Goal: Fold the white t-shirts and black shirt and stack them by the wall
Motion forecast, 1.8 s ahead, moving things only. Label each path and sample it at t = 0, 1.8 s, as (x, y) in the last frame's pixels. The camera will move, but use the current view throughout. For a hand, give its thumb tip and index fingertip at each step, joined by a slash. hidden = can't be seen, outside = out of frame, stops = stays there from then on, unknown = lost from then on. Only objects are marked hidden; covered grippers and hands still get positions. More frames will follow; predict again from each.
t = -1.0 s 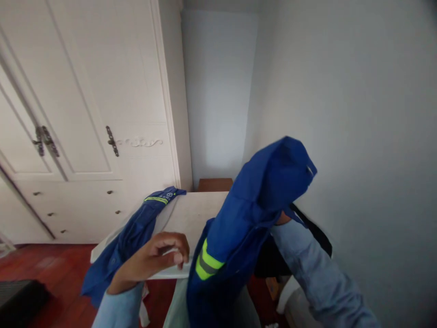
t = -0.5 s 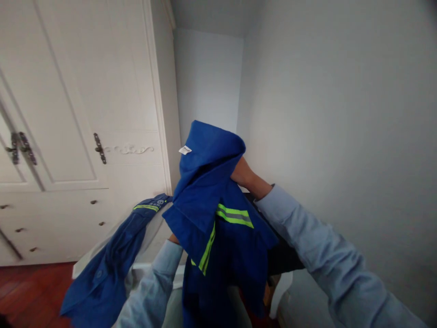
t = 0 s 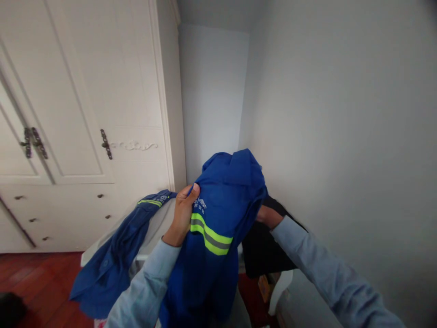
blue work shirt with reflective stripe: (215, 228) (198, 245)
left hand: (201, 187)/(203, 191) (175, 201)/(169, 206)
right hand: (235, 203)/(231, 199) (231, 193)/(226, 194)

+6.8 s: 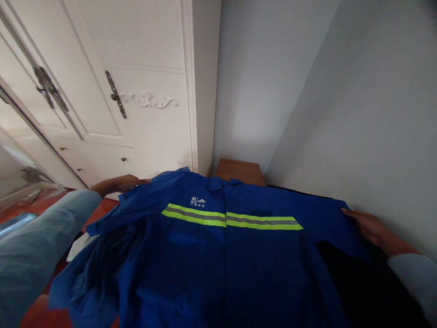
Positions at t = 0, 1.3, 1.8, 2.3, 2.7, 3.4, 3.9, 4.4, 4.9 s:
blue work shirt with reflective stripe: hidden (232, 250) (230, 260) (228, 263) (230, 249) stops

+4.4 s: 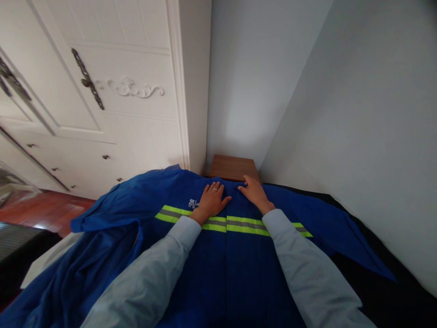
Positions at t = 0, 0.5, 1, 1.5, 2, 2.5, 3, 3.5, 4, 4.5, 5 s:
blue work shirt with reflective stripe: (226, 258) (225, 258) (224, 257) (224, 256) (224, 258) (224, 262) (223, 266) (222, 277) (221, 289) (221, 285) (220, 290)
left hand: (230, 197)/(223, 185) (230, 197)/(221, 182) (225, 189)/(216, 176) (213, 183)/(218, 178) (219, 196)/(227, 202) (225, 196)/(228, 200) (211, 228)/(213, 210) (200, 240)/(197, 217) (200, 241)/(197, 218) (199, 239)/(197, 217) (198, 237)/(197, 216)
right hand: (240, 187)/(243, 176) (250, 182)/(245, 178) (243, 186)/(240, 186) (247, 182)/(244, 181) (242, 187)/(239, 187) (242, 186)/(239, 185) (244, 209)/(245, 197) (229, 249)/(233, 225) outside/(256, 325) outside/(344, 301) outside

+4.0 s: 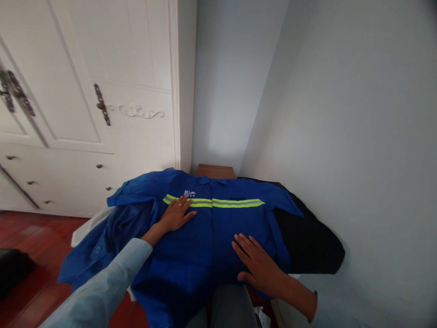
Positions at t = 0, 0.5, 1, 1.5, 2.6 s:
left hand: (195, 213)/(191, 201) (194, 212)/(191, 201) (193, 211)/(191, 201) (194, 211)/(191, 200) (186, 200)/(184, 198)
right hand: (239, 279)/(232, 245) (277, 240)/(279, 230) (288, 246)/(289, 249) (290, 272)/(285, 270) (260, 209)/(261, 205)

